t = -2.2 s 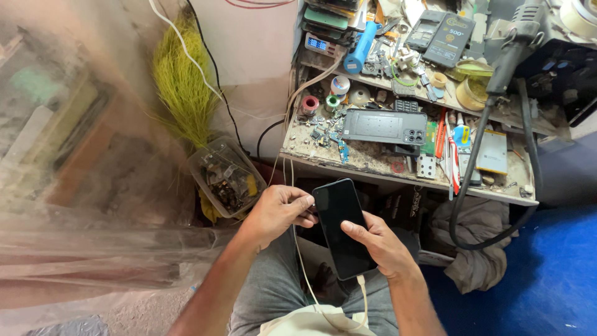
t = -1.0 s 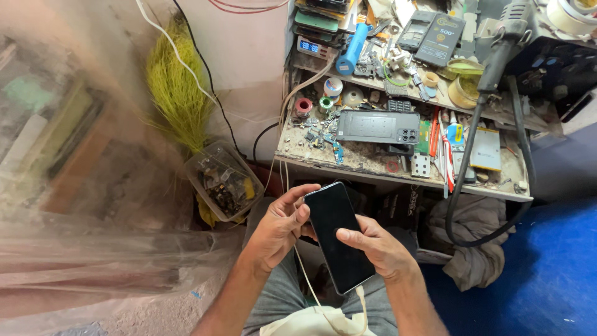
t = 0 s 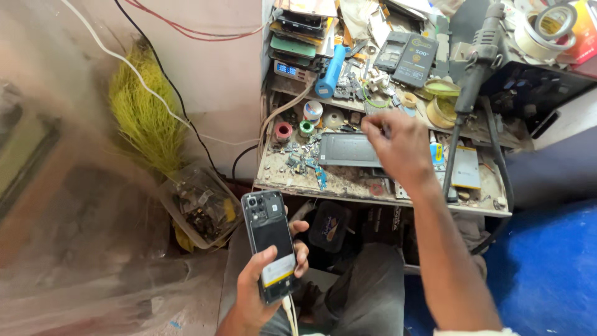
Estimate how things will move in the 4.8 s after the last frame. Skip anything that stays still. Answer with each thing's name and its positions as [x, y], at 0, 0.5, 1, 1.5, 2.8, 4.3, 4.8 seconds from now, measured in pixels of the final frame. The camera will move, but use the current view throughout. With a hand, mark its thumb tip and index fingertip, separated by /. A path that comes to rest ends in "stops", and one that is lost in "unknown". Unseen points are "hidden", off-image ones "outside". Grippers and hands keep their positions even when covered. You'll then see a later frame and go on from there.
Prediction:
black smartphone with exposed battery: [271, 245] [262, 242] [263, 240] [264, 243] [270, 252] [261, 249] [260, 251]
small precision screwdriver: hidden hidden [346, 94] [355, 89] [328, 288] [324, 297] [316, 301]
left hand: [269, 250]/[286, 213] [263, 253]/[278, 211] [264, 249]/[287, 218] [266, 253]/[289, 219] [269, 263]/[303, 228] [254, 258]/[275, 215] [258, 263]/[276, 216]
right hand: [363, 126]/[365, 121] [347, 98]/[346, 93] [344, 101]/[350, 96] [347, 93]/[349, 89] [303, 296]/[301, 285] [314, 306]/[318, 282] [305, 308]/[308, 289]

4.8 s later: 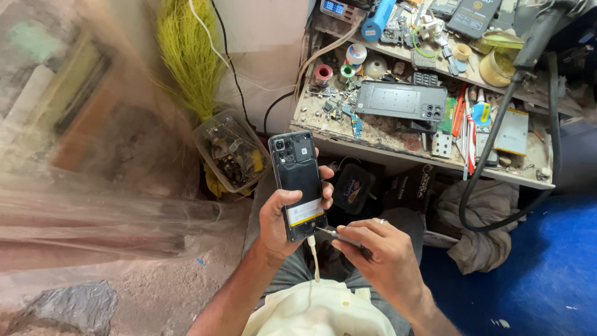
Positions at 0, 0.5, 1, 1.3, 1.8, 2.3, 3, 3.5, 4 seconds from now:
black smartphone with exposed battery: [298, 185] [308, 195] [311, 194] [309, 194] [291, 195] [295, 198] [311, 186] [318, 180] [320, 181]
dark gray phone back cover: [401, 101] [401, 101] [401, 101] [401, 101] [401, 101] [407, 102] [462, 134] [462, 149] [476, 152]
small precision screwdriver: [347, 240] [337, 237] [338, 236] [340, 238] [468, 114] hidden hidden hidden hidden
left hand: [296, 194]/[315, 154] [314, 218]/[333, 183] [317, 219]/[334, 184] [315, 218]/[332, 182] [286, 196]/[307, 162] [277, 184]/[318, 178] [337, 196]/[306, 156] [343, 195]/[295, 148] [346, 194]/[294, 148]
right hand: [335, 245]/[341, 228] [329, 248]/[339, 223] [328, 238]/[335, 229] [327, 249]/[337, 222] [460, 122]/[471, 108] [436, 102]/[455, 89] [499, 158]/[498, 151] [501, 175]/[499, 168] [516, 178]/[511, 171]

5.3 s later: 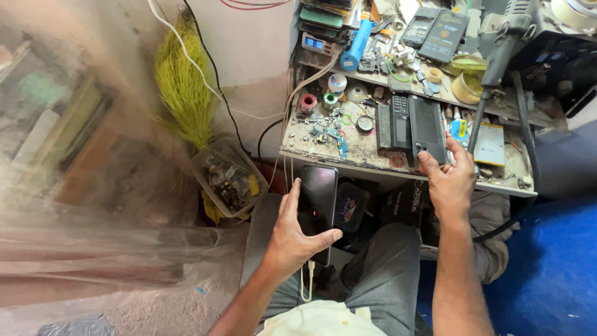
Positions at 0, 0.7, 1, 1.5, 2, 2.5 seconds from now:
black smartphone with exposed battery: [317, 214] [325, 222] [328, 232] [330, 223] [332, 212] [328, 215]
left hand: [339, 235]/[294, 179] [340, 247]/[311, 187] [343, 258]/[320, 193] [348, 246]/[307, 187] [323, 224]/[315, 189] [313, 223]/[312, 196]
right hand: [424, 152]/[446, 136] [365, 210]/[358, 187] [355, 219]/[344, 212] [367, 216]/[364, 187] [346, 238]/[339, 225] [343, 243]/[351, 213]

